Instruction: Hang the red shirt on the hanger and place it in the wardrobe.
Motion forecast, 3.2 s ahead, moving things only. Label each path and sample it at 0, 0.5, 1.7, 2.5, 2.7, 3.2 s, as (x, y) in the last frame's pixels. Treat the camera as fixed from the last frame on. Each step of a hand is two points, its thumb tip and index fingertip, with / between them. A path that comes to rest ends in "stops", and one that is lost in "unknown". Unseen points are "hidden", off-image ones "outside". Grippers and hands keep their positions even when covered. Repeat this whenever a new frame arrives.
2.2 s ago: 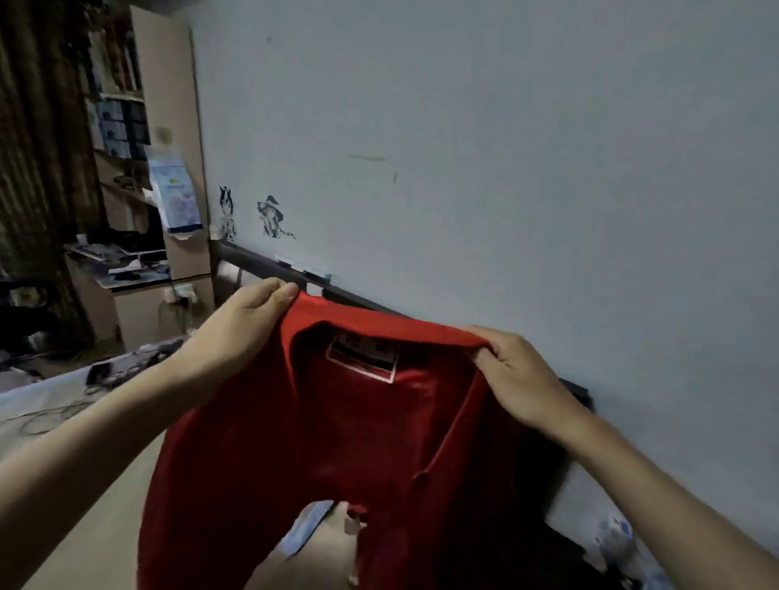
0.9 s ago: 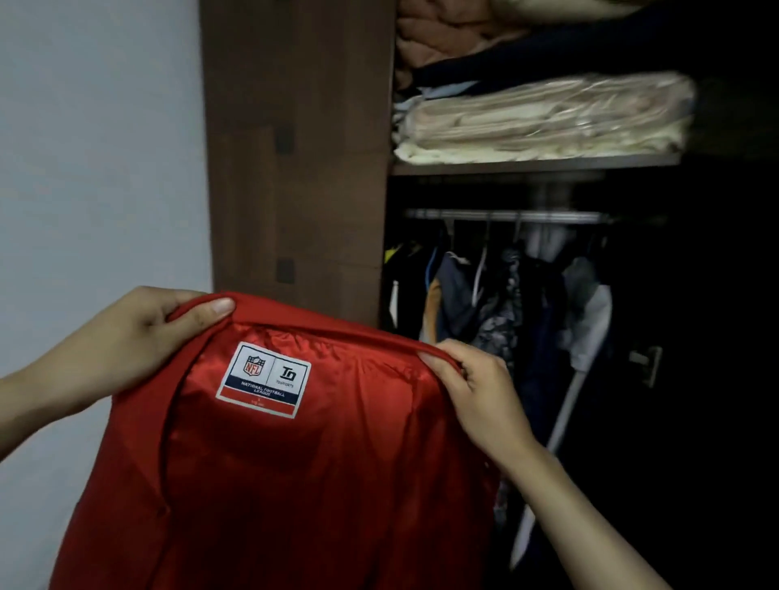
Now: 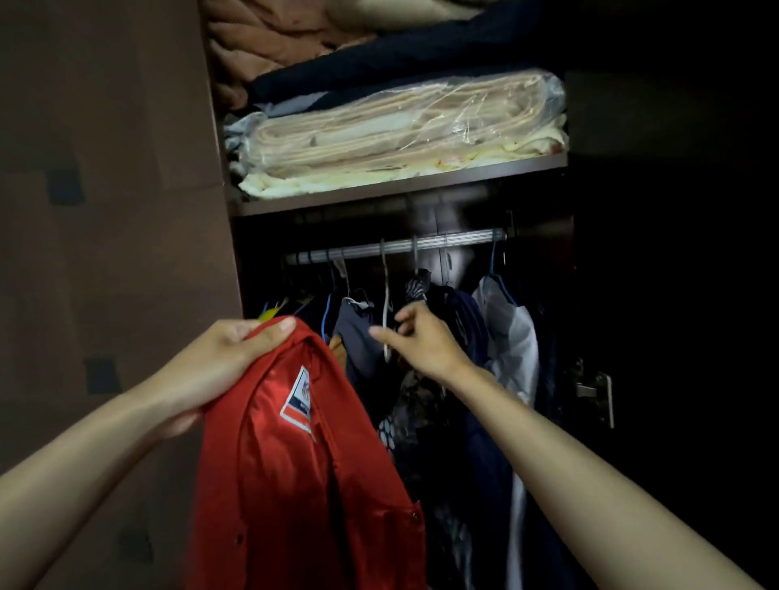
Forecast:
red satin jacket-style shirt: (298, 487) (243, 506) outside outside outside outside
white plastic hanger: (386, 307) (382, 326) (399, 559) (221, 587) (253, 534) (268, 588)
left hand: (295, 324)/(308, 345) (236, 375)/(246, 399) (86, 387)/(107, 422) (132, 374)/(144, 429) (145, 477)/(108, 529) (111, 415)/(88, 461)
right hand: (369, 329)/(395, 324) (364, 304)/(371, 309) outside outside (233, 571)/outside outside

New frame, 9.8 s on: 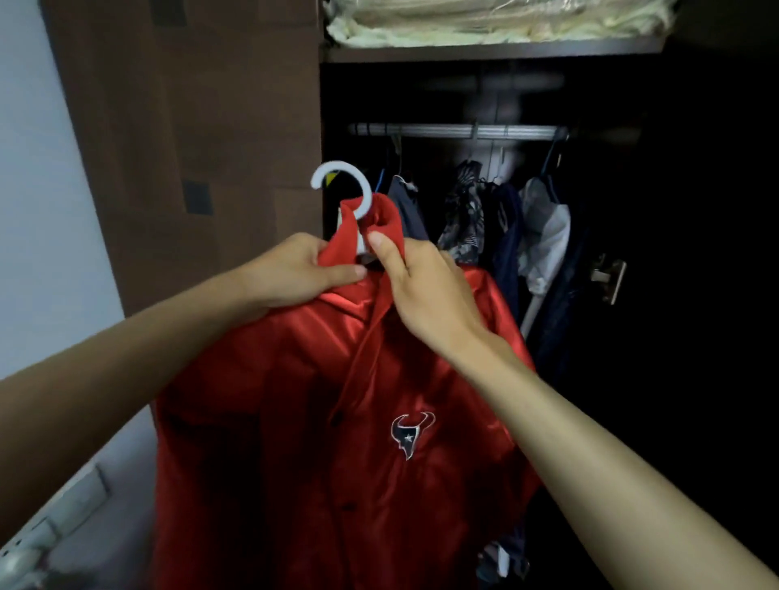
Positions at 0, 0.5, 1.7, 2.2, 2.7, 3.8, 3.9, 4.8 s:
red satin jacket-style shirt: (341, 420) (360, 425) (341, 439) (335, 438) (328, 455) (328, 453) (325, 457) (404, 447)
white plastic hanger: (360, 243) (383, 235) (377, 257) (386, 272) (377, 253) (382, 298) (393, 316) (439, 287)
left hand: (366, 272)/(359, 284) (391, 248)/(380, 265) (376, 262)/(364, 297) (375, 318)/(382, 255) (374, 285)/(368, 305) (366, 313)/(361, 322) (361, 327)/(361, 326) (269, 316)/(273, 314)
right hand: (370, 231)/(379, 261) (401, 434)/(382, 396) (391, 334)/(396, 320) (414, 320)/(407, 315) (390, 336)/(390, 330) (388, 335)/(397, 304) (392, 280)/(402, 273) (433, 198)/(434, 226)

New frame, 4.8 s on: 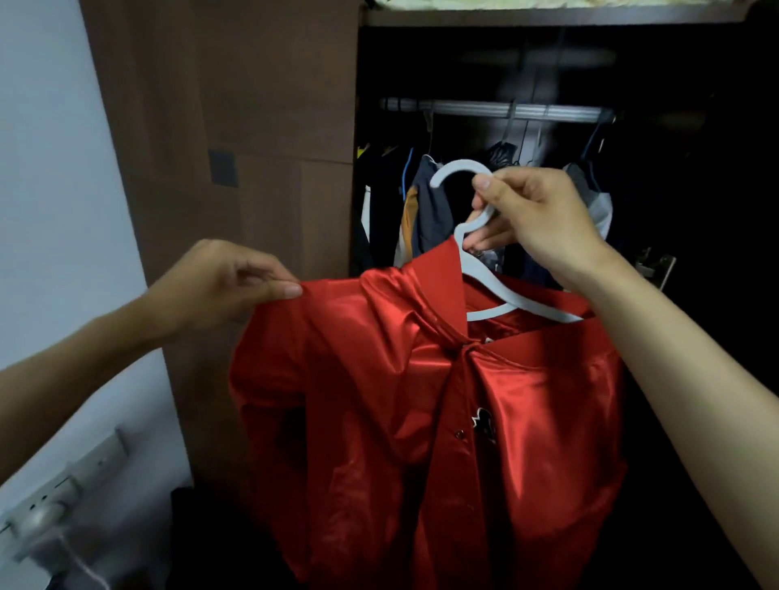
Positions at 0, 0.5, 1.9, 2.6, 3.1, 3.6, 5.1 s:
red satin jacket-style shirt: (432, 438) (388, 427) (419, 438) (409, 402) hidden hidden (390, 453)
white plastic hanger: (477, 274) (436, 258) (458, 249) (450, 263) hidden hidden hidden
left hand: (298, 294)/(301, 292) (296, 316)/(297, 272) (395, 259)/(392, 265) (385, 277)/(389, 278) unknown
right hand: (478, 176)/(477, 208) (475, 174)/(471, 203) (482, 153)/(477, 186) (480, 333)/(459, 309) unknown

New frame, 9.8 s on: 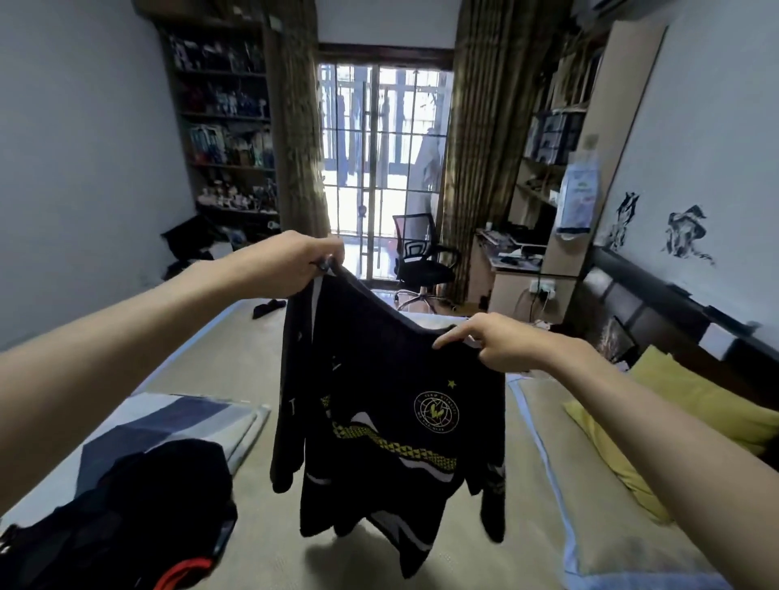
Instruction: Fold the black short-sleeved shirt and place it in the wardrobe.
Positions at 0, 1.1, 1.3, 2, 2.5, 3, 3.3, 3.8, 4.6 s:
black short-sleeved jersey with yellow chevron: (383, 432) (377, 414) (393, 404) outside outside outside outside outside outside
left hand: (319, 267)/(334, 267) (299, 241)/(310, 237) (315, 218)/(312, 222) unknown
right hand: (491, 348)/(432, 350) (484, 263)/(489, 263) (503, 245)/(501, 248) outside (438, 513)/(438, 510) (422, 478)/(429, 482) (430, 499)/(445, 512) (521, 567)/(525, 575) (551, 552)/(545, 556)

